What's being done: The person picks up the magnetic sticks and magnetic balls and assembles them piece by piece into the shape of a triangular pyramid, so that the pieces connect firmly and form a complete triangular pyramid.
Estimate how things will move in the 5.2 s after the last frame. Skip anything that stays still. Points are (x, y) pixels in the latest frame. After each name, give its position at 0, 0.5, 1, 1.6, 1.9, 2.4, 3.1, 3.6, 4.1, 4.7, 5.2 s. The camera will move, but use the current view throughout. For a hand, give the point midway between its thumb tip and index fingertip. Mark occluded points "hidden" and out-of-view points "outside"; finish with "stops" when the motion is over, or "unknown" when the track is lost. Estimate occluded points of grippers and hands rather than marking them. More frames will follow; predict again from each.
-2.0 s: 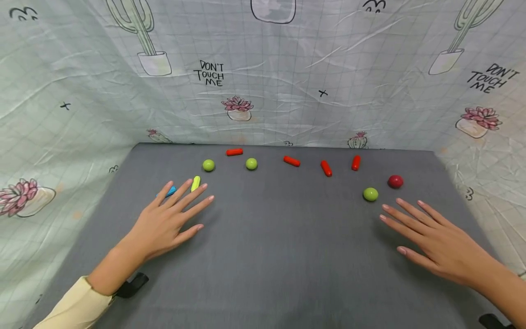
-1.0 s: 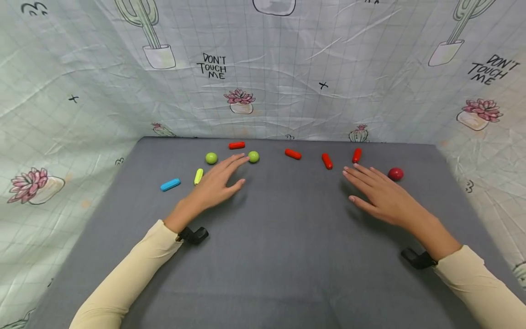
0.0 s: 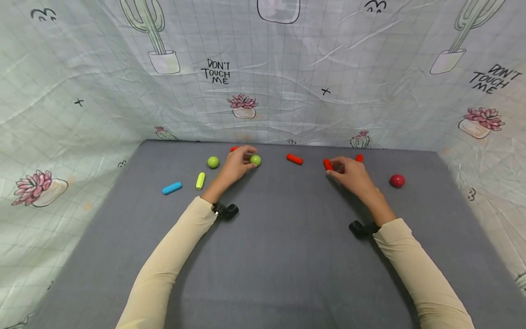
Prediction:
green magnetic ball: (256, 161) (261, 161) (262, 162) (267, 165) (271, 167) (270, 172) (270, 176) (272, 178) (274, 181) (280, 184) (282, 189)
red magnetic stick: (328, 165) (328, 164) (328, 166) (329, 170) (326, 173) (323, 174) (319, 180) (317, 181) (311, 184) (304, 188) (304, 192)
left hand: (255, 159) (264, 161) (264, 162) (270, 165) (272, 168) (271, 173) (271, 178) (274, 179) (276, 181) (282, 185) (285, 190)
right hand: (328, 167) (328, 166) (328, 167) (328, 170) (325, 173) (322, 175) (318, 181) (316, 183) (310, 186) (302, 190) (301, 194)

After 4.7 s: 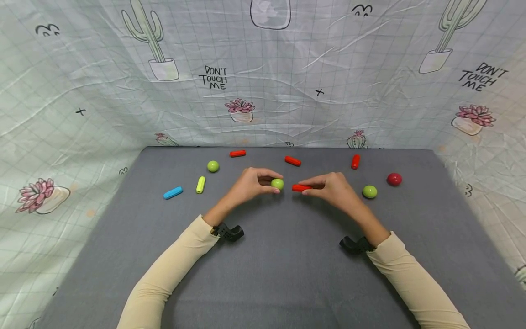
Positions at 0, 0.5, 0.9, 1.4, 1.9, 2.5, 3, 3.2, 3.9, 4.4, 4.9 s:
green magnetic ball: (278, 185) (280, 189) (281, 193) (282, 196) (283, 199) (287, 198) stops
red magnetic stick: (301, 187) (300, 191) (300, 195) (298, 197) (299, 200) (302, 201) stops
left hand: (279, 185) (282, 190) (282, 195) (284, 198) (284, 201) (288, 201) (289, 199) (289, 199) (288, 168) (289, 158) (288, 159)
right hand: (300, 190) (299, 194) (298, 197) (296, 199) (298, 202) (304, 203) stops

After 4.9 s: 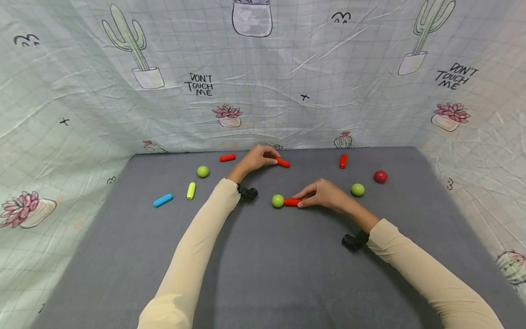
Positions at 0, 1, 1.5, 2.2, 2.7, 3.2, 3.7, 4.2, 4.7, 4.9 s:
red magnetic stick: (282, 162) (276, 170) (276, 175) (273, 180) (273, 187) stops
left hand: (278, 160) (273, 166) (273, 171) (270, 175) (271, 181) (275, 183) (277, 185) (276, 185) (274, 200) (272, 202)

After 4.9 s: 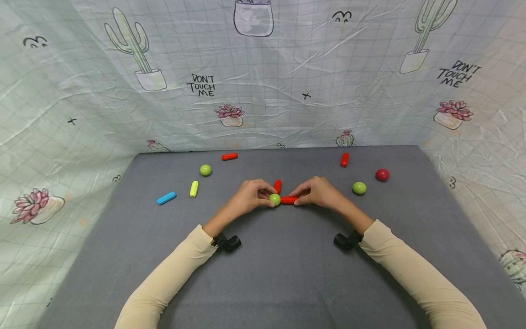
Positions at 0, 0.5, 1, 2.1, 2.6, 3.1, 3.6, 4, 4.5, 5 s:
green magnetic ball: (359, 188) (359, 188) (359, 188) (359, 188) (359, 188) (359, 188) (359, 188) (357, 188) (348, 187) (337, 187)
right hand: (291, 201) (290, 200) (291, 199) (319, 192) (346, 183) (358, 182) (360, 186) (358, 188) (348, 187) (337, 187)

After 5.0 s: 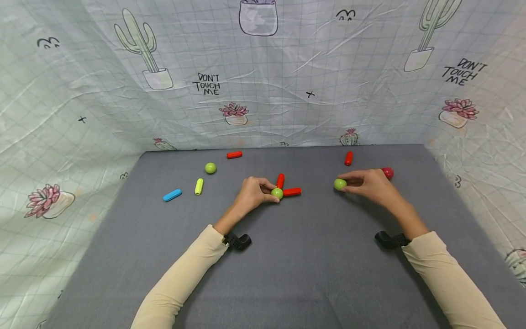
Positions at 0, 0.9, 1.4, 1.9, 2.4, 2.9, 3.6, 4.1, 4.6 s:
green magnetic ball: (277, 194) (277, 194) (277, 194) (277, 194) (277, 193) (283, 196) (300, 197) (308, 192) (307, 192)
red magnetic stick: (280, 181) (280, 181) (280, 181) (281, 181) (280, 180) (276, 183) (284, 197) (294, 198) (294, 198)
green magnetic ball: (340, 185) (319, 188) (311, 189) (307, 190) (306, 187) (300, 178) (289, 175) stops
left hand: (277, 196) (277, 196) (277, 196) (277, 197) (277, 196) (280, 199) (271, 190) (205, 176) (201, 182)
right hand: (340, 185) (319, 188) (310, 190) (306, 191) (305, 189) (300, 184) (298, 196) (305, 192) (305, 191)

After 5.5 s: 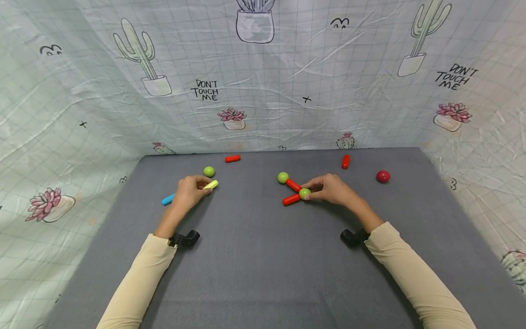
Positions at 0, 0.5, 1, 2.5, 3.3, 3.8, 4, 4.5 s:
yellow-green magnetic stick: (211, 186) (231, 186) (237, 186) (266, 184) (274, 184) (273, 191) stops
left hand: (209, 186) (229, 187) (236, 187) (265, 184) (273, 183) (274, 176) stops

